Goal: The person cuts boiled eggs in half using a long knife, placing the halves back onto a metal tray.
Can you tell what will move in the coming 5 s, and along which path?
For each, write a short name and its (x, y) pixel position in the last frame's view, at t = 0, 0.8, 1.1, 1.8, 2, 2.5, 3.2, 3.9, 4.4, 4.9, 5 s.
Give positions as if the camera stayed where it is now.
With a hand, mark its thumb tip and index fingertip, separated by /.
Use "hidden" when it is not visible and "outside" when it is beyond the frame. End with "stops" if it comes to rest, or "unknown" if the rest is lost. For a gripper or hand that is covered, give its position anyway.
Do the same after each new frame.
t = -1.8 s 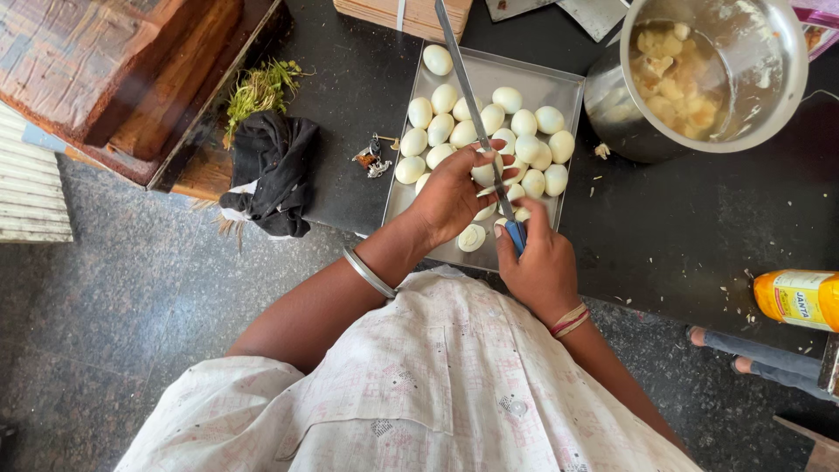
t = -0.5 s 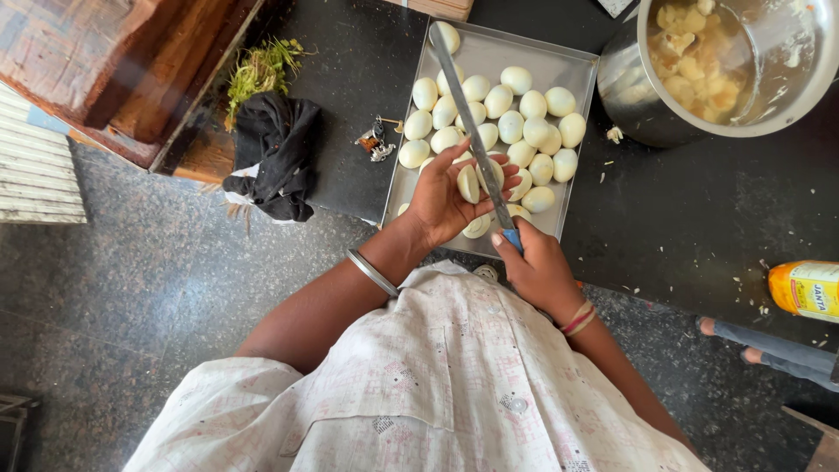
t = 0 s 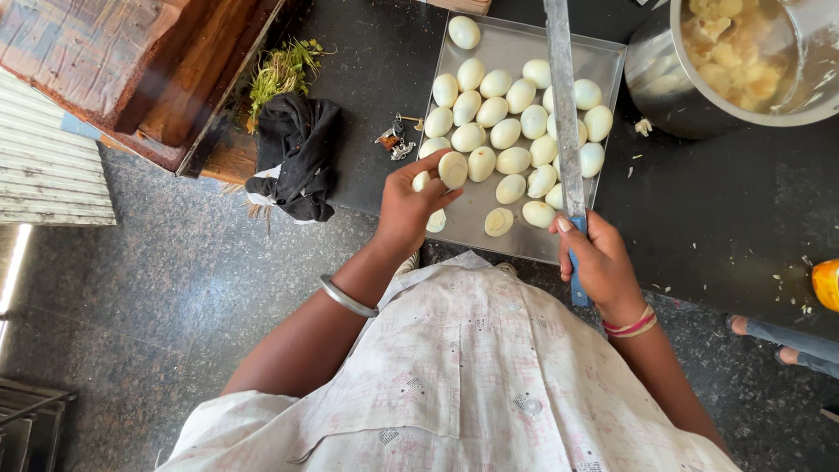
long knife with blue handle: (566, 138) (567, 153) (556, 158) (554, 164) (561, 163) (565, 162) (590, 163) (560, 152) (510, 112) (497, 139) (499, 134)
boiled egg half: (452, 169) (453, 226) stops
boiled egg half: (422, 181) (436, 189) (447, 196) hidden hidden hidden hidden (438, 200) stops
peeled boiled egg: (510, 189) (510, 189) (510, 189) (510, 189) (510, 189) (510, 189) (510, 189) (514, 196) (511, 156) (486, 136) (492, 144)
left hand: (448, 177)/(453, 152) (442, 199)/(435, 167) (439, 202)/(438, 185) (478, 209)/(483, 201) (477, 218)/(487, 194) (464, 221)/(492, 185) (502, 211)/(501, 190) (521, 213)/(516, 178) (497, 141)/(522, 131) (470, 120)/(494, 104) (480, 126)/(501, 116)
right hand: (562, 220)/(553, 233) (564, 237)/(552, 247) (555, 240)/(546, 249) (552, 244)/(542, 252) (559, 245)/(548, 253) (563, 243)/(551, 252) (579, 241)/(568, 249) (559, 237)/(552, 245) (518, 194)/(516, 199) (522, 245)/(525, 251) (521, 238)/(530, 244)

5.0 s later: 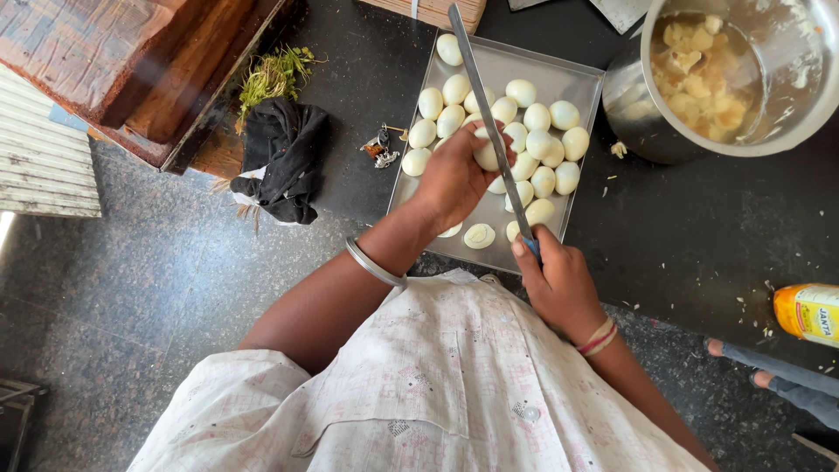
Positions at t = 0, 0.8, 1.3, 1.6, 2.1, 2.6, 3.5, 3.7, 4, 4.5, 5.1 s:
long knife with blue handle: (497, 142) (497, 145) (512, 156) (567, 182) (550, 192) (550, 196) (555, 177) (550, 155) (540, 118) (528, 148) (518, 150)
peeled boiled egg: (490, 151) (508, 166) (509, 188) (505, 209) (514, 222) stops
boiled egg half: hidden hidden (483, 200) (482, 200) (499, 204) (489, 208) (480, 216) stops
peeled boiled egg: (516, 175) (516, 175) (516, 175) (516, 175) (516, 175) (516, 175) (514, 183) (517, 162) (520, 155) (508, 117) (507, 159)
left hand: (478, 134)/(499, 126) (485, 152)/(515, 143) (487, 179)/(510, 169) (497, 208)/(499, 196) (501, 217)/(497, 191) (481, 222)/(475, 204) (503, 200)/(512, 169) (502, 158)/(520, 145) (508, 143)/(526, 131) (497, 97)/(515, 84) (494, 131)/(519, 123)
right hand: (515, 242)/(524, 249) (512, 232)/(523, 235) (524, 246)/(516, 262) (564, 255)/(550, 271) (553, 267)/(540, 281) (551, 270)/(539, 284) (555, 251)/(541, 266) (547, 243)/(535, 253) (532, 202)/(521, 214) (532, 253)/(526, 262) (522, 248)/(523, 257)

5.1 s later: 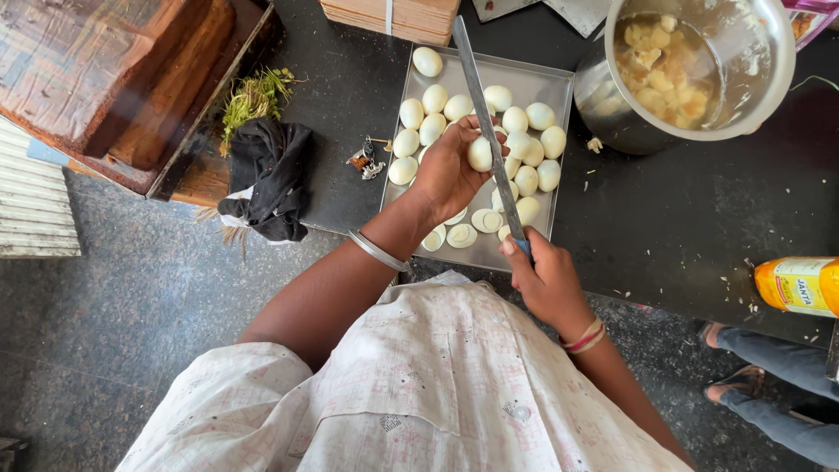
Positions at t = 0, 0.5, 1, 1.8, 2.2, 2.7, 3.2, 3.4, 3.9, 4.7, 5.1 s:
long knife with blue handle: (494, 148) (488, 147) (502, 153) (563, 185) (567, 194) (556, 190) (553, 190) (557, 190) (567, 193) (557, 188) (529, 177)
peeled boiled egg: (482, 153) (494, 168) (507, 177) (514, 200) (495, 203) (495, 203) (495, 203) (495, 203) hidden hidden hidden
peeled boiled egg: (516, 198) (516, 198) (516, 198) (516, 198) (516, 198) (516, 198) (516, 198) (516, 198) (515, 195) (515, 189) (491, 202)
left hand: (471, 132)/(494, 123) (478, 126)/(514, 151) (471, 145)/(515, 156) (496, 202)/(493, 192) (474, 195)/(471, 185) (483, 184)/(491, 163) (480, 185)/(489, 165) (479, 184)/(479, 167) (507, 227)/(510, 192) (496, 184)/(527, 175) (476, 160)/(502, 193)
right hand: (506, 242)/(507, 252) (501, 239)/(516, 248) (511, 241)/(508, 253) (555, 251)/(539, 266) (557, 259)/(542, 274) (552, 256)/(537, 271) (548, 255)/(533, 269) (552, 254)/(537, 269) (560, 257)/(543, 270) (549, 255)/(535, 269) (529, 258)/(518, 269)

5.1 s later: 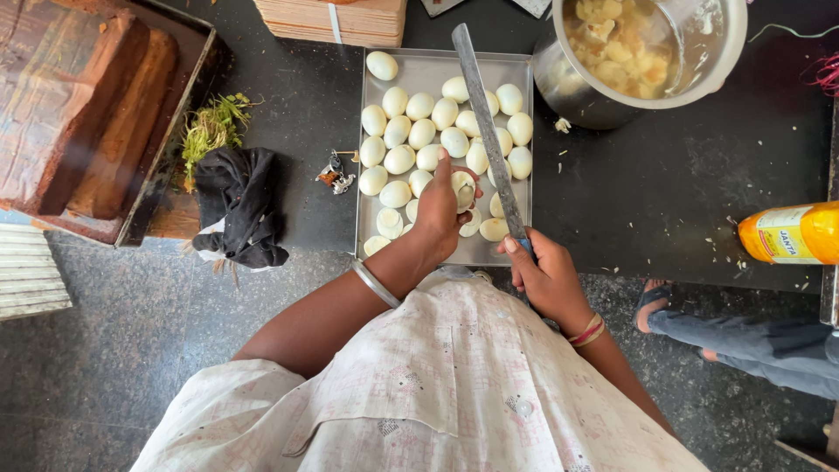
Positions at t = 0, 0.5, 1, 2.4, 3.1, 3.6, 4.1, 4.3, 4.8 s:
long knife with blue handle: (496, 160) (474, 154) (471, 140) (471, 158) (477, 155) (465, 160) (520, 137) (555, 138) (551, 161)
peeled boiled egg: (461, 191) (469, 187) (471, 180) (472, 179) (482, 179) (477, 183) (470, 189) (479, 190) (483, 190)
boiled egg half: hidden hidden hidden hidden hidden hidden (446, 197) (455, 183) (474, 175)
left hand: (441, 152)/(473, 180) (452, 157)/(474, 168) (456, 164)/(474, 154) (452, 155)/(478, 153) (467, 151)/(491, 156) (448, 145)/(489, 160) (467, 188)/(475, 176) (475, 194)/(483, 175) (476, 187)/(480, 168)
right hand: (509, 241)/(501, 253) (493, 239)/(498, 250) (491, 233)/(502, 247) (490, 243)/(504, 252) (498, 238)/(513, 245) (493, 241)/(510, 244) (525, 225)/(520, 241) (551, 218)/(541, 235) (549, 233)/(538, 251)

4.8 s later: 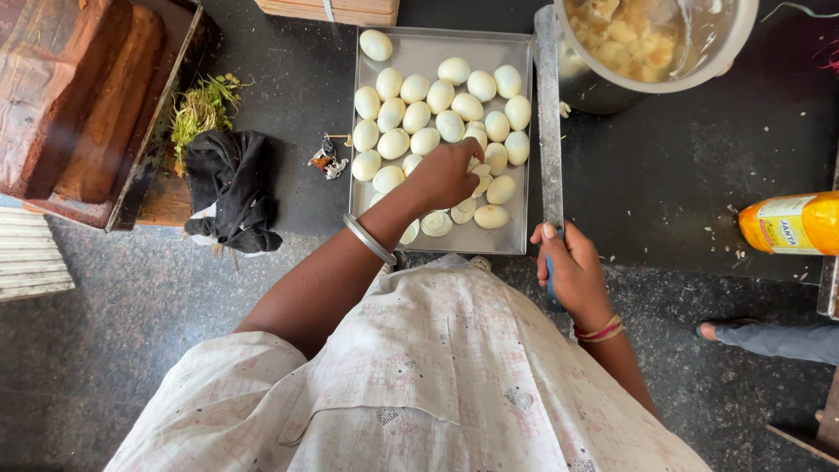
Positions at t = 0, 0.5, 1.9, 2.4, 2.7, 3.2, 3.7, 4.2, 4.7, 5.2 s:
long knife with blue handle: (551, 151) (542, 149) (560, 163) (536, 151) (527, 137) (505, 111) (520, 84) (462, 106) (474, 105) (469, 118)
boiled egg half: (471, 164) (448, 161) (458, 153) stops
peeled boiled egg: (492, 216) (492, 216) (520, 205) (501, 182) (468, 157) (484, 171) (513, 139) (411, 17) (473, 150) (447, 100)
left hand: (474, 177)/(478, 157) (446, 163)/(459, 129) (490, 221)/(514, 202) (491, 207)/(500, 178) (451, 162)/(472, 147) (473, 173)/(486, 151) (498, 141)/(519, 117) (410, 23)/outside (472, 148)/(485, 127) (444, 89)/(461, 72)
right hand: (547, 226)/(535, 243) (543, 219)/(531, 239) (562, 230)/(550, 247) (542, 222)/(534, 238) (535, 212)/(526, 230) (519, 206)/(512, 218) (513, 196)/(513, 204) (484, 216)/(488, 221) (484, 201)/(494, 210) (484, 217)/(493, 225)

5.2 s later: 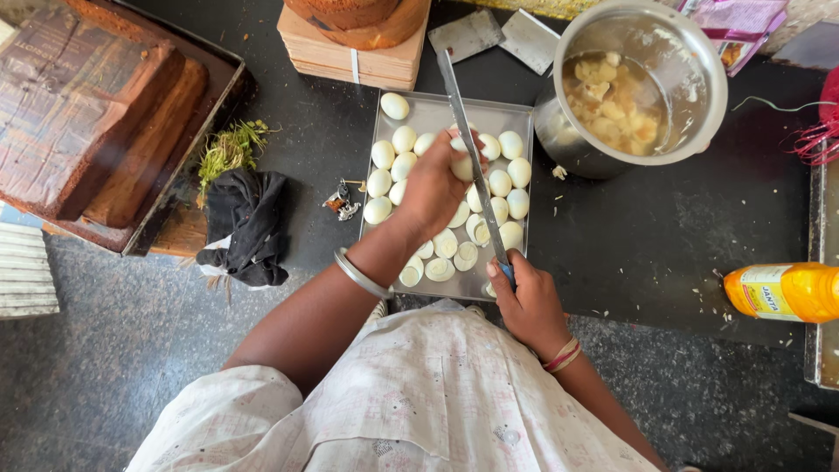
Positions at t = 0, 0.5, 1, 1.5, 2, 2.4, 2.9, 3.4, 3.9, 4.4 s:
long knife with blue handle: (478, 176) (481, 175) (478, 189) (539, 196) (561, 205) (587, 215) (561, 212) (538, 208) (539, 209) (601, 200)
peeled boiled egg: (464, 161) (487, 208) (493, 213) (493, 199) (451, 98) (455, 103) (462, 98) stops
boiled egg half: hidden hidden hidden (462, 215) (433, 85) (435, 85) (437, 85) (436, 98) (437, 101) (437, 105)
left hand: (457, 150)/(472, 136) (472, 189)/(502, 181) (460, 177)/(505, 186) (470, 191)/(489, 181) (436, 96)/(457, 88) (438, 94)/(445, 87) (432, 95)/(446, 81) (435, 111)/(442, 93) (447, 84)/(448, 77) (520, 229)/(523, 210)
right hand: (490, 266)/(497, 273) (493, 262)/(504, 268) (496, 266)/(509, 273) (530, 271)/(524, 284) (554, 285)/(537, 296) (576, 293)/(553, 304) (554, 291)/(535, 301) (540, 288)/(525, 302) (548, 295)/(535, 306) (584, 292)/(568, 299)

